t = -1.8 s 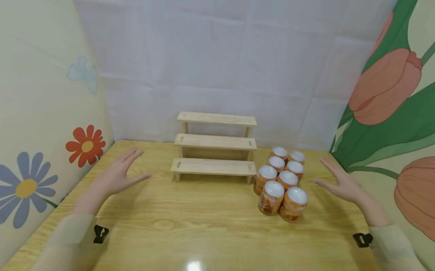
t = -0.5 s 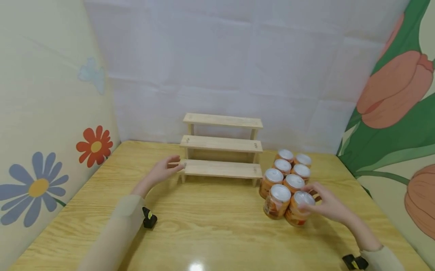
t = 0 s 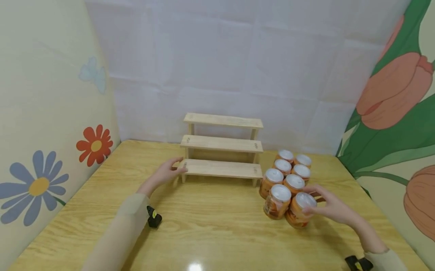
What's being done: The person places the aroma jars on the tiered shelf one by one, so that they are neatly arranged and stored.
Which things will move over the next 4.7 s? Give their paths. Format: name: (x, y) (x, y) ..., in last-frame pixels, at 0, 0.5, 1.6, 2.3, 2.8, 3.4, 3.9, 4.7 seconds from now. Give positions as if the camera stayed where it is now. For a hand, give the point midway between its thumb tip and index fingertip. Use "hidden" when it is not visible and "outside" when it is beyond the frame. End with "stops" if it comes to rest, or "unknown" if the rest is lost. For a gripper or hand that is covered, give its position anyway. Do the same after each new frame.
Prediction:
orange aroma jar with white lid: (301, 210) (303, 211) (302, 212) (309, 205) (308, 185) (292, 154) (272, 129) hidden
right hand: (287, 199) (292, 200) (288, 203) (295, 192) (298, 170) (282, 141) (262, 116) unknown

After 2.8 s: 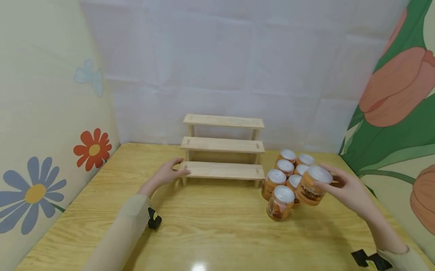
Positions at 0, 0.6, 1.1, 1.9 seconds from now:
orange aroma jar with white lid: (313, 186) (295, 155) (274, 129) hidden
right hand: (301, 171) (285, 141) (263, 116) unknown

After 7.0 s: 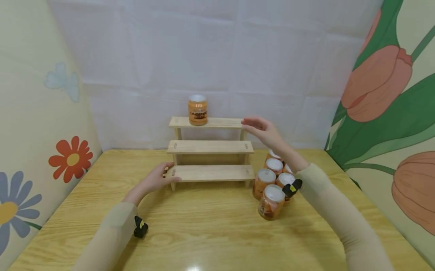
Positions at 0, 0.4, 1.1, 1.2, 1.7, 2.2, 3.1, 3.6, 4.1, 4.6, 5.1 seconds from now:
orange aroma jar with white lid: (271, 202) (271, 202) (271, 202) (271, 202) (271, 202) (272, 203) (273, 207) (273, 208) (273, 210) (275, 205) (273, 180)
right hand: (229, 124) (246, 137) (260, 175) (259, 179) (257, 188) (258, 194) (256, 197) (258, 199) (258, 200) (261, 196) (259, 167)

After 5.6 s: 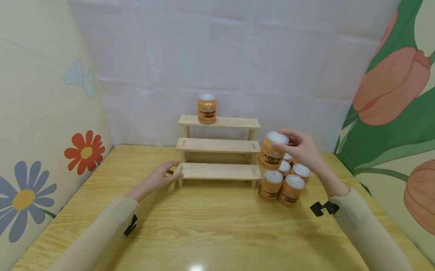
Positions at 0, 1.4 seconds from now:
orange aroma jar with white lid: (273, 151) (242, 110)
right hand: (260, 138) (230, 97)

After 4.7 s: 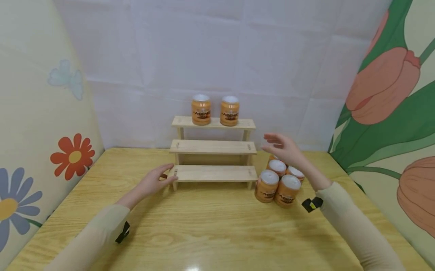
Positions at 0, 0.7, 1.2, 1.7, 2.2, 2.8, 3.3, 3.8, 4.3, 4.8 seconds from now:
orange aroma jar with white lid: (287, 191) (287, 191) (288, 193) (288, 194) (289, 197) (294, 186) (279, 161) (249, 143) (220, 133) (204, 134)
right hand: (249, 140) (271, 173) (271, 180) (272, 186) (275, 188) (281, 175) (267, 148) (236, 131) (208, 122) (189, 125)

